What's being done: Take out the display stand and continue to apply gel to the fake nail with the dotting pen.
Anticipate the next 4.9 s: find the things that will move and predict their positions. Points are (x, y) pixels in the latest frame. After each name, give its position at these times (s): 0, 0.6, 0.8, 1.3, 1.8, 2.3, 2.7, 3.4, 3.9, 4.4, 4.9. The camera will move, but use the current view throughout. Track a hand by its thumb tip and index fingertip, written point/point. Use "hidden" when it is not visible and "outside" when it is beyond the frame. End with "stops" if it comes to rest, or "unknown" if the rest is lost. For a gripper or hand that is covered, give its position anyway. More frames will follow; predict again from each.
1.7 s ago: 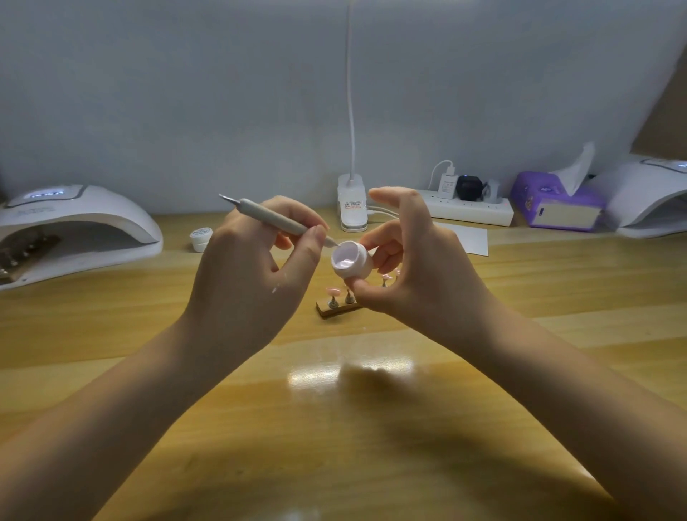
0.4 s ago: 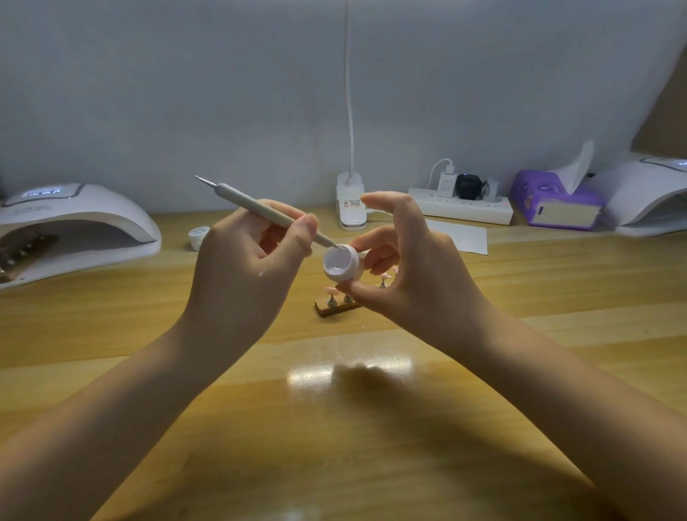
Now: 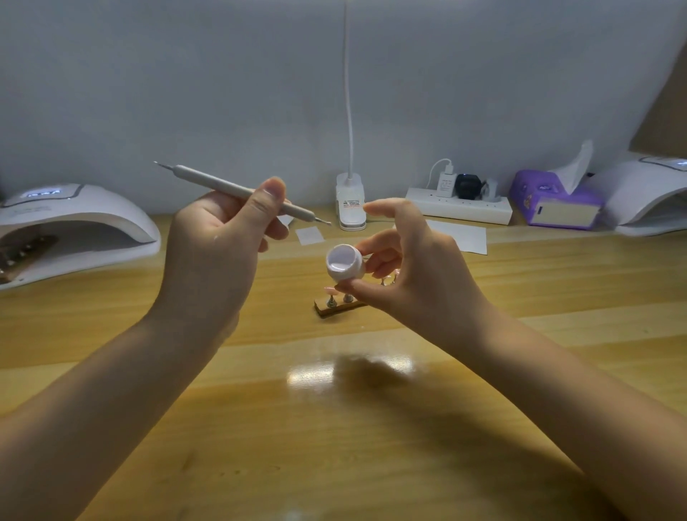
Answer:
white dotting pen: (243, 192) (255, 217) (241, 205) (242, 230) (260, 265) (269, 270) (277, 276) (268, 268) (260, 234) (269, 241) (272, 244)
small open white gel jar: (345, 263) (347, 258) (371, 246) (421, 251) (424, 270) (424, 268) (424, 268) (424, 268) hidden hidden hidden
wooden nail display base: (352, 304) (352, 304) (352, 304) (352, 304) (352, 304) (354, 304) (360, 310) (366, 306) stops
pink fake nail on metal holder: (331, 295) (331, 295) (331, 295) (331, 295) (331, 295) (331, 295) (345, 299) (350, 283) (361, 239) (353, 247) (350, 250)
left hand: (270, 174)/(283, 209) (273, 202)/(294, 220) (264, 198)/(287, 201) (272, 222)/(292, 214) (289, 257)/(303, 251) (297, 257)/(308, 251) (302, 263)/(314, 258) (296, 253)/(309, 252) (305, 214)/(315, 219) (313, 222)/(322, 226) (316, 224)/(322, 231)
right hand: (331, 284)/(359, 206) (335, 275)/(368, 208) (360, 258)/(396, 207) (410, 254)/(443, 221) (417, 281)/(436, 236) (336, 303)/(336, 298) (339, 301)/(348, 303) (346, 281)/(354, 292) (361, 246)/(358, 246) (355, 253)/(350, 245) (353, 255)/(348, 249)

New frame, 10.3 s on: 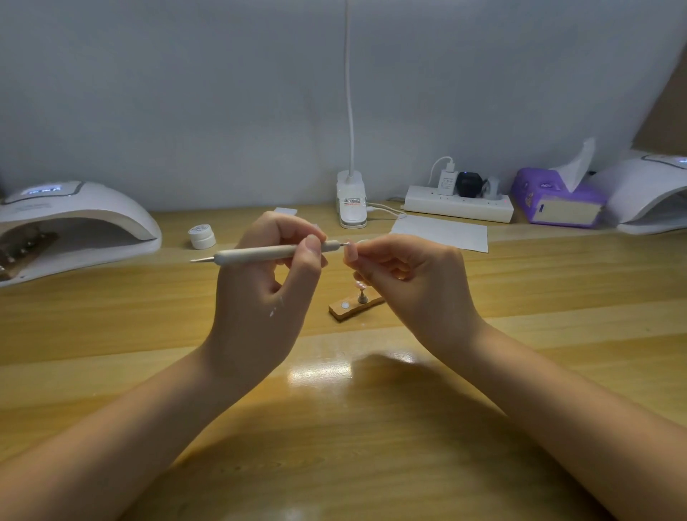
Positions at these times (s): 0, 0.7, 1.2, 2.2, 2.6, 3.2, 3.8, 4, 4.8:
white dotting pen: (270, 252) (270, 252) (255, 246) (269, 251) (266, 251) (259, 247) (244, 246) (251, 256) (266, 270)
pink fake nail on metal holder: (351, 252) (350, 253) (350, 252) (350, 252) (352, 252) (354, 248) (345, 261) (337, 283) (342, 294)
left hand: (317, 234)/(327, 235) (315, 232)/(324, 235) (303, 223)/(313, 224) (316, 232)/(324, 236) (311, 232)/(320, 234) (307, 225)/(315, 227) (279, 226)/(289, 222) (283, 238)/(293, 235) (297, 254)/(305, 251)
right hand: (351, 259)/(347, 242) (351, 259)/(347, 244) (352, 256)/(348, 247) (351, 258)/(346, 246) (351, 256)/(347, 246) (353, 255)/(348, 248) (342, 267)/(341, 263) (334, 284)/(336, 292) (335, 291)/(361, 292)

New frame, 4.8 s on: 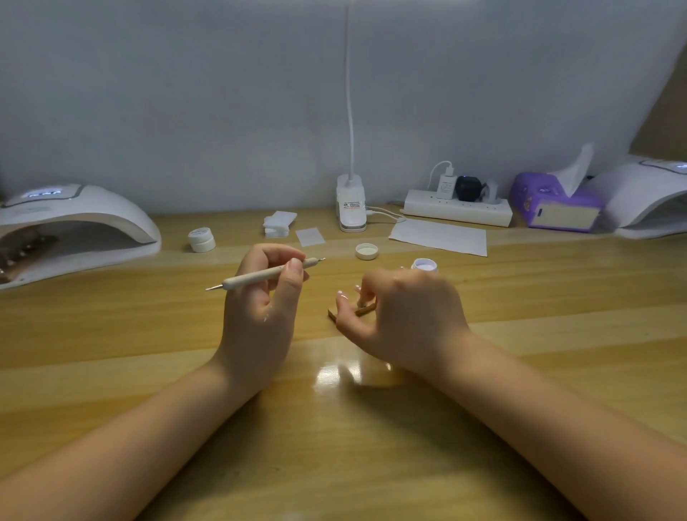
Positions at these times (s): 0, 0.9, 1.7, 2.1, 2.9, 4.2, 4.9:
white dotting pen: (266, 274) (265, 274) (280, 243) (276, 243) (253, 226) (250, 272) (253, 275)
small open white gel jar: (424, 266) (425, 271) (344, 269) (342, 270) (342, 274) hidden (432, 271)
left hand: (297, 258)/(305, 256) (296, 260)/(304, 258) (319, 235)/(321, 248) (317, 233)/(320, 245) (259, 192)/(276, 221) (272, 258)/(282, 262) (275, 262)/(285, 267)
right hand: (335, 295)/(360, 296) (415, 275)/(430, 266) (338, 287)/(358, 257) (337, 288)/(357, 259) (333, 287)/(353, 262) (359, 274)/(377, 293) (342, 301)/(345, 303)

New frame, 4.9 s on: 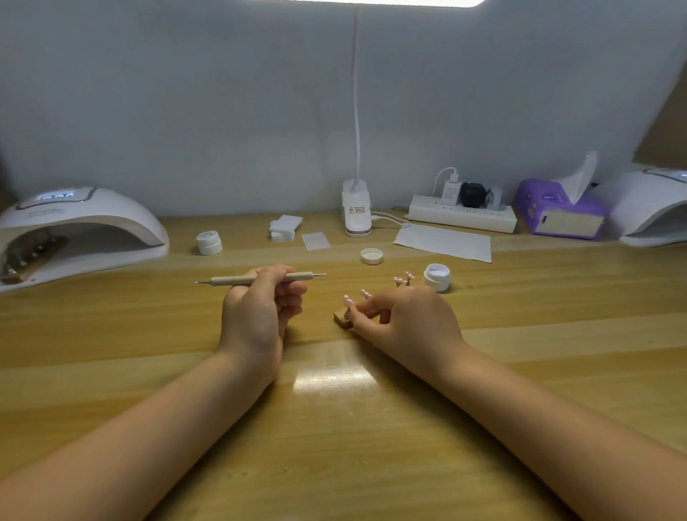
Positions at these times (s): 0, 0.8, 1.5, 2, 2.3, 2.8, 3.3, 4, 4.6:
white dotting pen: (261, 278) (261, 262) (288, 276) (291, 275) (287, 272) (286, 269) (285, 270) (293, 292) (292, 291)
pink fake nail on metal holder: (349, 304) (353, 293) (364, 270) (360, 275) (360, 274) stops
left hand: (282, 266)/(292, 270) (285, 245)/(302, 254) (332, 258)/(343, 258) (332, 258)/(342, 259) (330, 253)/(340, 258) (328, 253)/(337, 256) (328, 253)/(337, 256) (331, 275)/(346, 269) (333, 273)/(348, 268)
right hand: (348, 305)/(351, 307) (350, 295)/(353, 302) (361, 275)/(356, 271) stops

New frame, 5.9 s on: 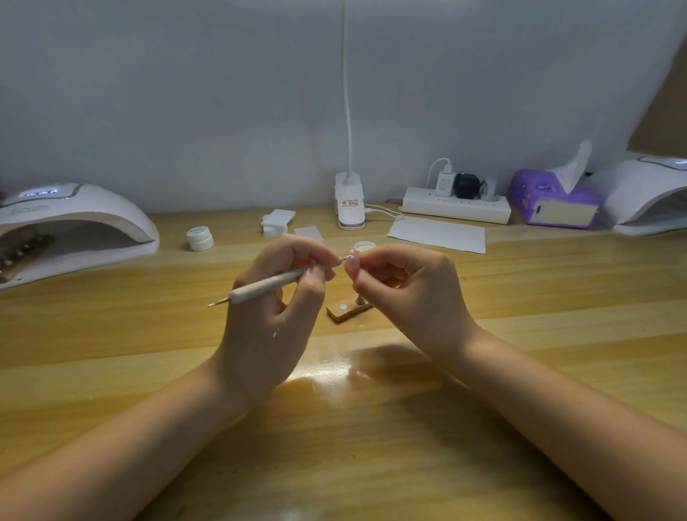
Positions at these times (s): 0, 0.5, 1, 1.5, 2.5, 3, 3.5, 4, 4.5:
white dotting pen: (279, 280) (270, 279) (273, 283) (276, 282) (277, 281) (258, 264) (266, 279) (276, 288) (278, 291)
pink fake nail on metal holder: (352, 262) (354, 257) (354, 254) (353, 256) (352, 259) (354, 258) (355, 274) (349, 279) (347, 280)
left hand: (320, 262)/(335, 258) (312, 259)/(328, 250) (315, 261)/(331, 251) (319, 262)/(334, 255) (319, 262)/(334, 258) (303, 240)/(316, 235) (306, 254)/(317, 256) (324, 268)/(325, 270) (321, 274)/(326, 274)
right hand: (351, 267)/(347, 263) (353, 261)/(347, 256) (354, 257)/(348, 252) (352, 260)/(349, 256) (351, 261)/(348, 255) (353, 261)/(348, 260) (354, 277)/(352, 280) (349, 281)/(346, 280) (345, 282)/(343, 282)

